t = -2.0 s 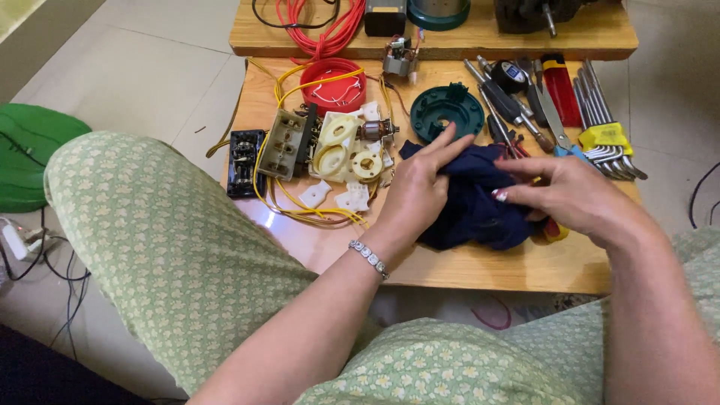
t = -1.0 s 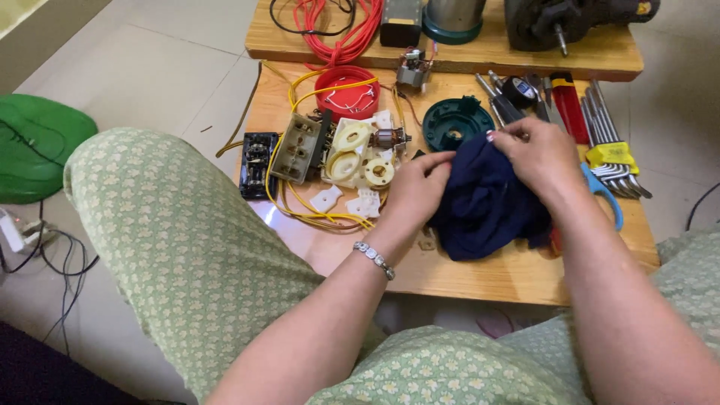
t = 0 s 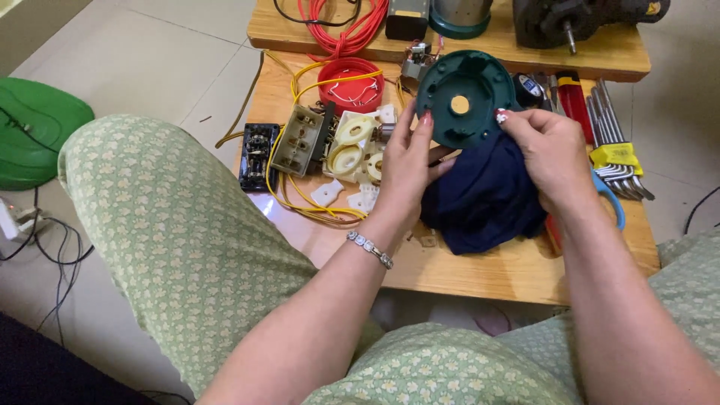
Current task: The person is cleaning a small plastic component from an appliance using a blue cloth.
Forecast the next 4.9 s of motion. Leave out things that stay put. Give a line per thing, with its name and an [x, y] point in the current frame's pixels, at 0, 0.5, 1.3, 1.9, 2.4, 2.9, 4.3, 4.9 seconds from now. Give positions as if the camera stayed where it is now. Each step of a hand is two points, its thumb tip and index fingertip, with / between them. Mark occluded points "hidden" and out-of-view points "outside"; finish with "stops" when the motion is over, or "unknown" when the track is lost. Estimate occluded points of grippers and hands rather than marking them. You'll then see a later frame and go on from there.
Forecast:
dark blue cloth: [484, 198] [487, 196] [495, 180] [465, 209] [473, 171] [472, 222] [468, 208] [513, 183]
round dark green plastic cover: [465, 99] [419, 101] [463, 136] [438, 135] [420, 130] [451, 148] [444, 135] [460, 142]
left hand: [427, 119]/[419, 98] [381, 115]/[406, 109] [454, 173]/[460, 173] [441, 174]/[439, 171] [447, 167]/[443, 168] [459, 180]/[447, 185] [438, 141]/[442, 121] [461, 163]/[450, 178]
right hand: [505, 118]/[499, 127] [514, 149]/[520, 134] [506, 112]/[500, 104] [462, 136]/[458, 105] [439, 160]/[431, 140] [469, 135]/[473, 127] [467, 139]/[481, 122] [555, 98]/[561, 87]

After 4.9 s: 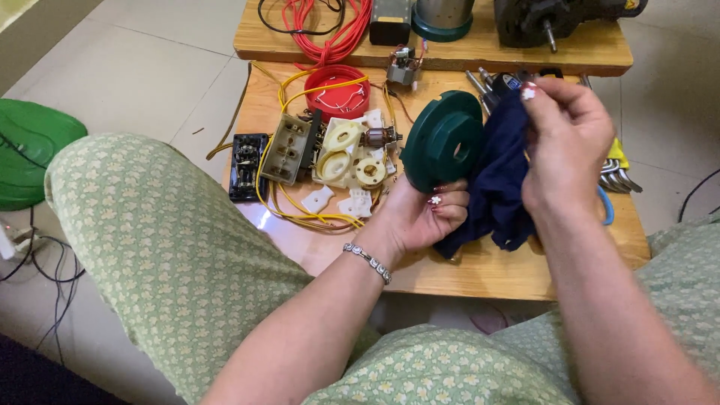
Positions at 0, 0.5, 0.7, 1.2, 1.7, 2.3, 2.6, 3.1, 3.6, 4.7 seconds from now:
dark blue cloth: [497, 180] [477, 203] [475, 203] [474, 203] [464, 219] [471, 203] [465, 204] [465, 211] [469, 201] [491, 215]
round dark green plastic cover: [444, 142] [432, 144] [434, 144] [432, 143] [442, 140] [465, 130] [435, 124] [409, 118] [432, 128] [455, 166]
left hand: [446, 163]/[436, 177] [437, 167]/[427, 184] [437, 166]/[427, 183] [438, 164]/[428, 181] [436, 147]/[433, 136] [433, 100]/[420, 94] [422, 112]/[431, 111] [366, 119]/[400, 116] [395, 118]/[416, 121] [433, 138]/[445, 157]
right hand: [532, 95]/[538, 84] [468, 132]/[465, 115] [471, 133]/[468, 116] [470, 137]/[465, 119] [450, 140]/[451, 114] [460, 154]/[493, 105] [451, 150]/[472, 111] [421, 169]/[416, 152] [483, 125]/[484, 112] [486, 130]/[489, 139]

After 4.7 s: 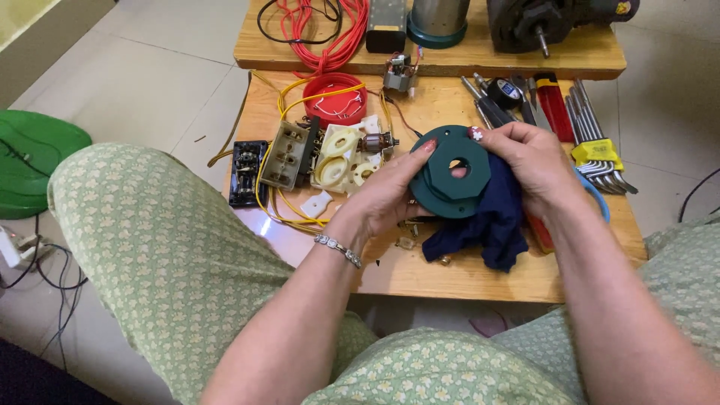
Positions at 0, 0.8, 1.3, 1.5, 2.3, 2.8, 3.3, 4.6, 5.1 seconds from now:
dark blue cloth: [488, 219] [474, 199] [440, 204] [457, 207] [442, 211] [437, 212] [467, 214] [455, 196] [448, 218]
round dark green plastic cover: [452, 171] [430, 134] [409, 130] [423, 137] [416, 137] [413, 128] [446, 148] [412, 140] [436, 142]
left hand: [430, 144]/[443, 163] [383, 123]/[421, 124] [368, 125]/[397, 117] [379, 128]/[410, 123] [387, 128]/[411, 126] [390, 121]/[411, 121] [399, 130]/[421, 135] [371, 109]/[396, 114] [404, 116]/[415, 107]
right hand: [482, 136]/[486, 144] [491, 133]/[495, 119] [437, 165]/[436, 152] [464, 147]/[460, 139] [429, 161]/[428, 153] [424, 157]/[420, 148] [516, 126]/[504, 130] [466, 137]/[464, 127] [433, 161]/[436, 158]

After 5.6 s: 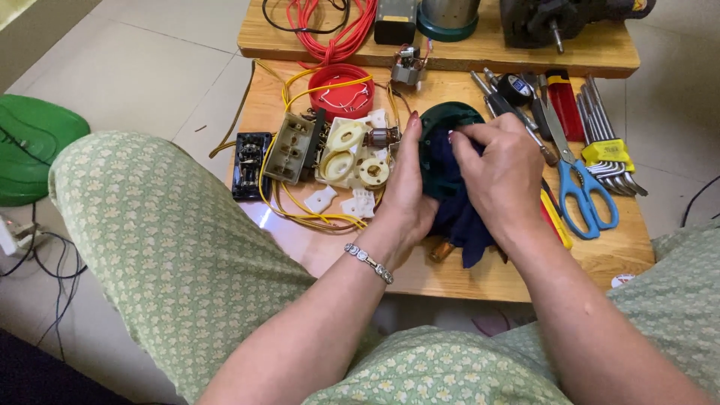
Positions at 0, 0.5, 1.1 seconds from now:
left hand: [407, 115]/[441, 117] [398, 113]/[431, 115] [398, 120]/[423, 117]
right hand: [456, 140]/[457, 136] [434, 152]/[445, 134] [434, 153]/[429, 143]

